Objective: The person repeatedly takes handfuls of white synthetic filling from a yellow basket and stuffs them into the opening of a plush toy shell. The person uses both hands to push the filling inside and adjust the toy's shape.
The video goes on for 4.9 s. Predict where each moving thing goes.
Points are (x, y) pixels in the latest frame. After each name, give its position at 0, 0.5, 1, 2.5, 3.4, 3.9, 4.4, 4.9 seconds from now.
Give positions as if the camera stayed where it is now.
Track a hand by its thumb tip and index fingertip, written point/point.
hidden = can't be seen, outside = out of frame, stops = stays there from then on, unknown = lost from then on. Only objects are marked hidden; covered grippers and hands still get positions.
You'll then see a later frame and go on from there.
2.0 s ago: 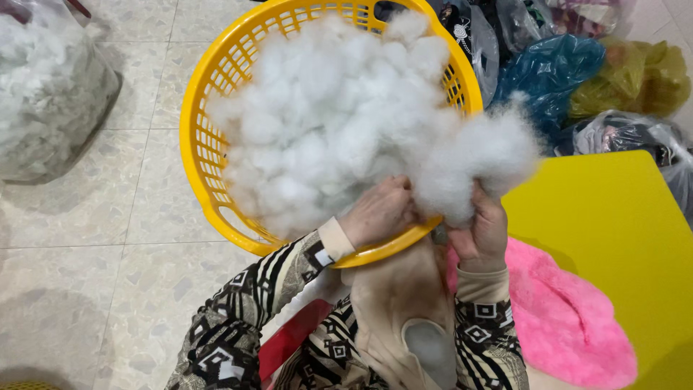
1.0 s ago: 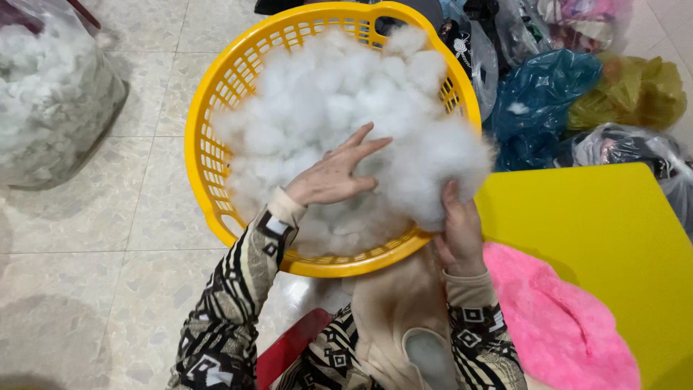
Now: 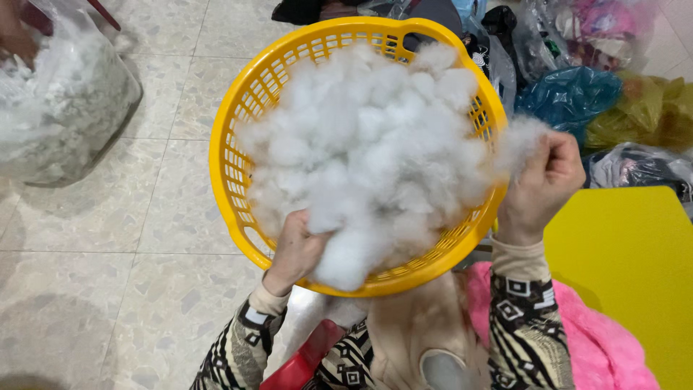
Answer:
white synthetic filling: (363, 227) (332, 209) (358, 200) (370, 217) (419, 188) (426, 192) (423, 202) (331, 211)
left hand: (340, 224)/(347, 214) (294, 199)/(295, 182) (365, 219)/(332, 166) (336, 209)/(339, 205) (390, 211)/(392, 170) (368, 194)/(355, 141) (360, 244)/(371, 230) (305, 223)/(298, 204)
right hand: (520, 132)/(514, 141) (378, 187)/(374, 170) (386, 190)/(392, 133) (376, 231)/(373, 203) (447, 207)/(454, 186) (429, 208)/(433, 190) (504, 162)/(510, 139) (379, 178)/(386, 154)

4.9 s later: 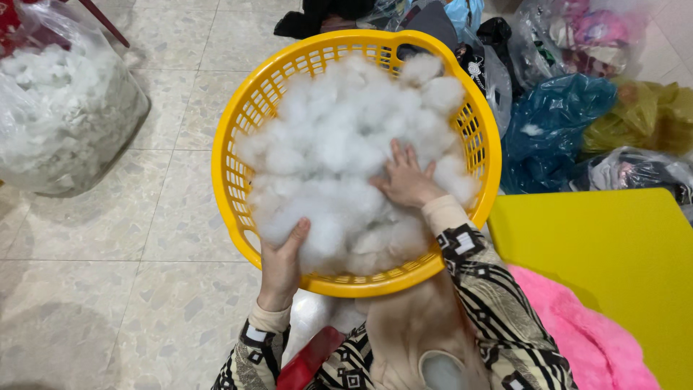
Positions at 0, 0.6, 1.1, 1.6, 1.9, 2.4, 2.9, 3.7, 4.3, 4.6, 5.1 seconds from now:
white synthetic filling: (330, 211) (363, 199) (372, 171) (338, 199) (345, 212) (412, 134) (366, 173) (370, 168) (375, 140) (384, 144) (389, 151)
left hand: (304, 221)/(298, 204) (335, 210)/(338, 199) (314, 175)/(298, 167) (296, 193)/(253, 155) (312, 201)/(321, 195) (372, 165)/(352, 110) (357, 202)/(353, 174) (332, 129)/(333, 124) (382, 197)/(373, 167) (386, 196)/(376, 161) (383, 174)/(377, 136)
right hand: (377, 179)/(384, 157) (437, 144)/(441, 130) (464, 149)/(461, 124) (383, 197)/(390, 146) (353, 243)/(364, 187) (436, 153)/(446, 130) (382, 181)/(382, 163) (389, 200)/(389, 189) (396, 125)/(398, 128) (420, 131)/(416, 135) (406, 153)/(404, 136)

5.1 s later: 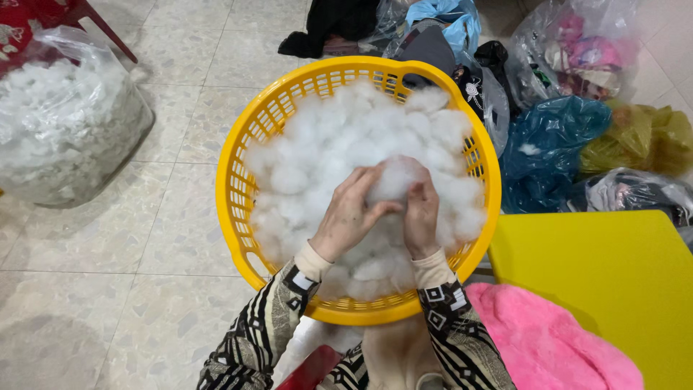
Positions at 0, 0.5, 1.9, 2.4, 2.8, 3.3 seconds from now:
white synthetic filling: (390, 179) (365, 188) (377, 211) (400, 217) (363, 228) (379, 207)
left hand: (383, 203)/(378, 165) (296, 143)/(296, 132) (359, 225)/(367, 204) (278, 209)/(276, 161) (353, 260)/(354, 236) (295, 266)/(283, 204)
right hand: (406, 181)/(405, 164) (408, 217)/(405, 202) (379, 233)/(393, 198) (441, 225)/(427, 208) (386, 240)/(386, 227) (422, 246)/(433, 217)

